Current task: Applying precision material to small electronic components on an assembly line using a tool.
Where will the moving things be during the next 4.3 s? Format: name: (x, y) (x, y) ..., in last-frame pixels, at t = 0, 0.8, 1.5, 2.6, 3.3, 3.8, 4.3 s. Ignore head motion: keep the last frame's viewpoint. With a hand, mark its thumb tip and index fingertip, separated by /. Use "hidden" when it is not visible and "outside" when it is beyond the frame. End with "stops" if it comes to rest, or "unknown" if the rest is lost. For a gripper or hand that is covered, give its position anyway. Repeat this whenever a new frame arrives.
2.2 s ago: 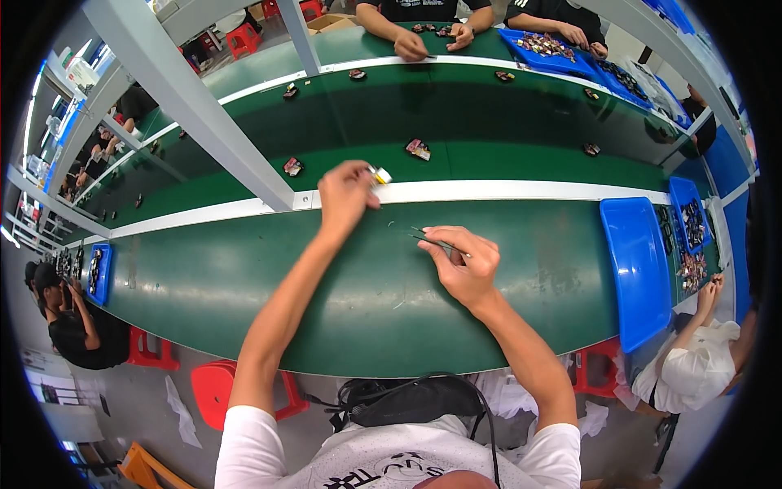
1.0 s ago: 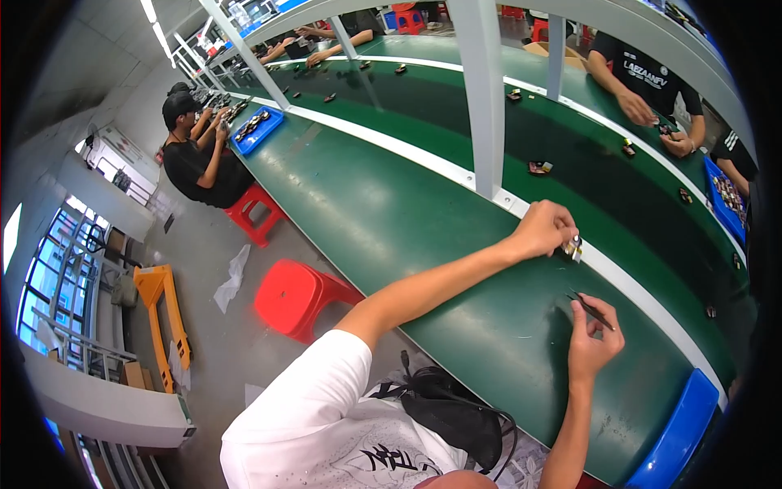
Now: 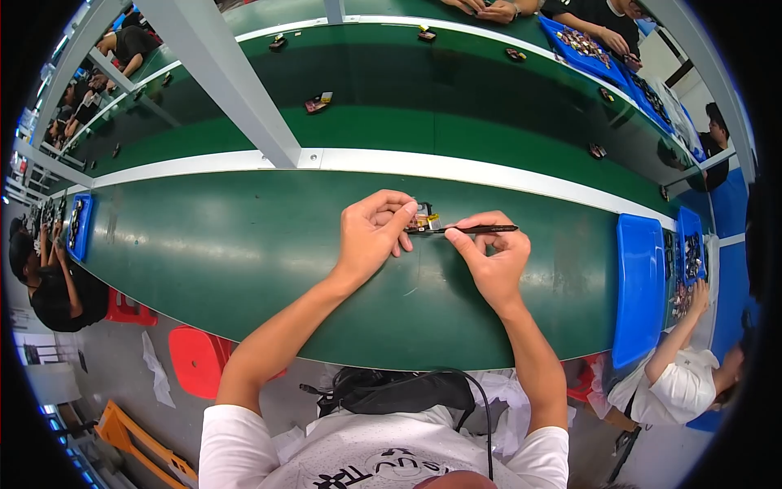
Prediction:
small black electronic module: (422, 219) (431, 220) (443, 222) (444, 224) (442, 219) (445, 223) (444, 227)
left hand: (413, 206)/(414, 206) (422, 214)/(423, 206) (432, 217)/(435, 207) (433, 216)/(434, 206) (430, 215)/(429, 201) (434, 217)/(435, 206) (432, 219)/(434, 211)

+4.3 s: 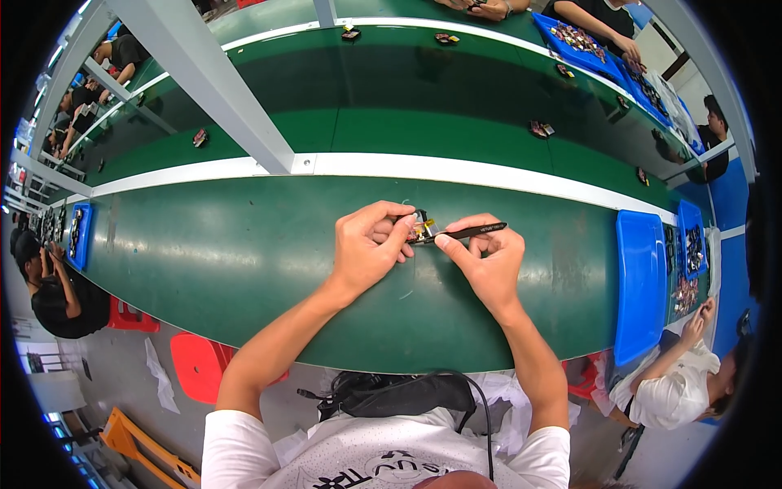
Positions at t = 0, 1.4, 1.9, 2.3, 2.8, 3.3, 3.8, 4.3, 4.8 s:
small black electronic module: (420, 227) (423, 231) (421, 240) (423, 237) (425, 237) (427, 240) (430, 245) (430, 245) (424, 235)
left hand: (409, 220)/(412, 212) (414, 219)/(419, 215) (421, 228)/(425, 222) (417, 222)/(425, 220) (421, 221)/(428, 222) (422, 223)/(429, 222) (426, 229)/(435, 227) (427, 229)/(436, 229) (416, 218)/(423, 216)

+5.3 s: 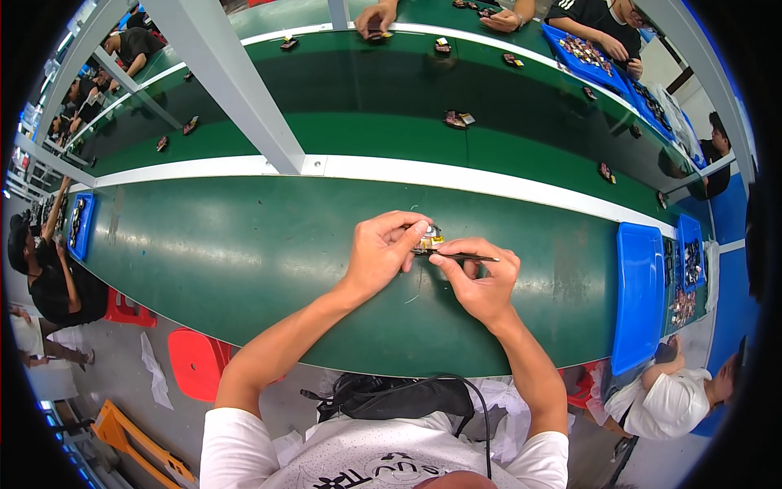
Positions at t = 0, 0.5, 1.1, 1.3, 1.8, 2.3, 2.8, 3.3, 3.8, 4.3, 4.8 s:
black tweezers: (457, 256) (458, 255) (458, 258) (457, 257) (456, 229) (464, 235) (468, 226) (472, 231) (465, 236) (470, 232) (472, 234)
small black electronic module: (428, 240) (428, 240) (428, 240) (426, 240) (348, 110) (324, 113) stops
small black electronic module: (458, 120) (458, 120) (458, 120) (458, 120) (458, 120) (458, 120) (446, 165) (440, 251) (427, 239) stops
left hand: (421, 225)/(428, 223) (424, 228)/(432, 223) (423, 234)/(427, 224) (422, 234)/(425, 225) (342, 103)/(337, 103) (404, 109)/(397, 109) (398, 146)/(398, 146) (415, 218)/(416, 214) (416, 222)/(419, 212) (420, 226)/(424, 215) (420, 226)/(428, 221)
right hand: (437, 255)/(445, 248) (437, 256)/(443, 251) (436, 257)/(441, 253) (434, 257)/(439, 251) (436, 229)/(446, 221) (444, 231)/(452, 224) (446, 229)/(455, 221) (446, 235)/(457, 229) (445, 237)/(455, 231) (449, 237)/(456, 226) (447, 241)/(454, 233)

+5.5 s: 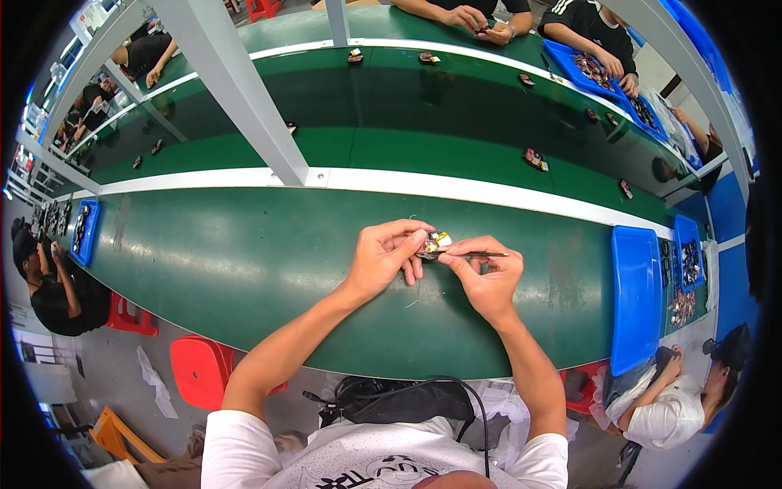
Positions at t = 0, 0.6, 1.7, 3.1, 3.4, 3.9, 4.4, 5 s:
black tweezers: (469, 254) (468, 255) (460, 262) (432, 256) (442, 247) (447, 237) (456, 240) (470, 246)
small black electronic module: (434, 244) (433, 247) (432, 245) (443, 243) (421, 211) (337, 121) stops
small black electronic module: (535, 160) (535, 160) (535, 160) (535, 160) (535, 160) (535, 160) (535, 160) (508, 151)
left hand: (421, 234)/(432, 233) (422, 236)/(431, 234) (420, 236)/(428, 228) (406, 235)/(406, 221) (389, 194)/(387, 183) (318, 109)/(306, 98) (390, 118)/(386, 113) (450, 131)/(447, 130)
right hand: (444, 254)/(452, 248) (443, 256)/(452, 251) (440, 261)/(448, 255) (423, 261)/(427, 261) (433, 251)/(441, 246) (432, 235)/(441, 234) (441, 240)/(451, 237) (459, 243)/(466, 242)

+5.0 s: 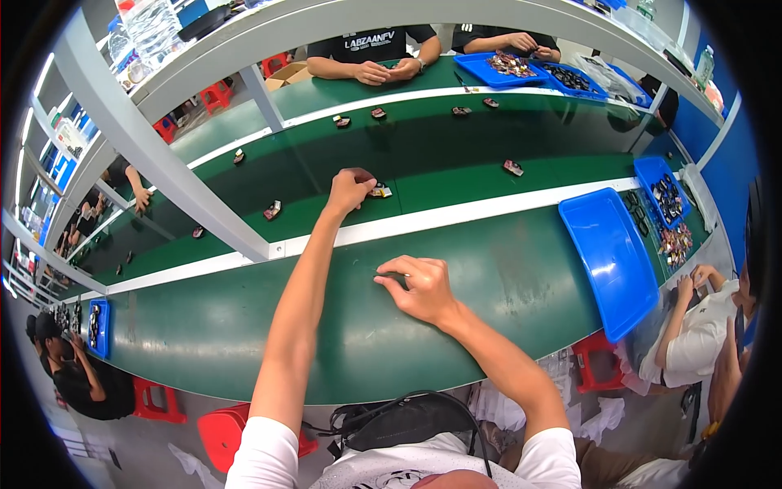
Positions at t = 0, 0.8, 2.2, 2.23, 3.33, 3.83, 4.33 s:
black tweezers: (393, 276) (408, 257) (407, 264) (407, 265) (406, 277) stops
small black electronic module: (379, 189) (356, 271) (349, 276) (349, 276) (346, 278) stops
left hand: (372, 181)/(371, 180) (356, 266)/(357, 262) (364, 274)/(367, 266) stops

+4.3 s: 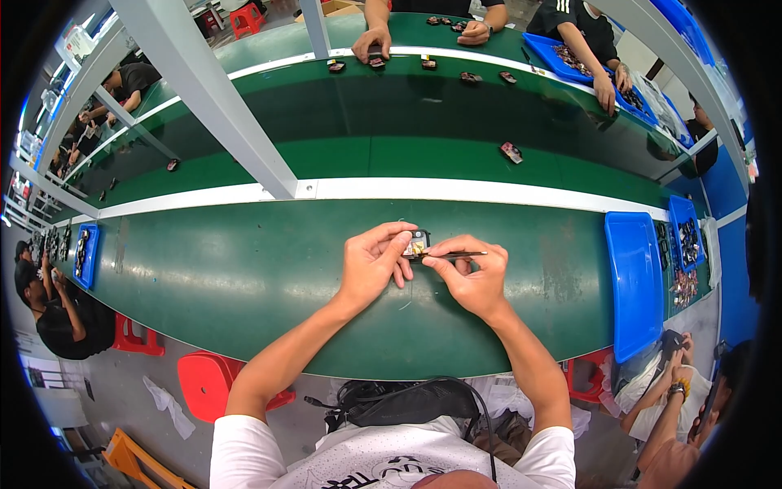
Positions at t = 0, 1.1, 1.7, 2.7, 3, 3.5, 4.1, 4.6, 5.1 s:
black tweezers: (452, 254) (441, 263) (439, 264) (453, 242) (451, 240) (449, 234) (464, 236) (452, 242) (462, 236)
small black electronic module: (415, 244) (420, 243) (416, 246) (328, 141) stops
small black electronic module: (511, 153) (511, 153) (511, 153) (511, 153) (488, 155) (459, 233) (420, 238) stops
left hand: (407, 236)/(416, 229) (405, 239)/(412, 227) (409, 244)/(414, 232) (420, 123)/(418, 116) (452, 141)/(445, 136) (411, 203)/(412, 198) (412, 230)/(413, 223) stops
right hand: (430, 256)/(437, 252) (430, 260)/(430, 260) (426, 261)/(429, 262) (438, 237)/(447, 235) (439, 237)/(447, 236) (432, 237)/(441, 229) (441, 240)/(448, 234) stops

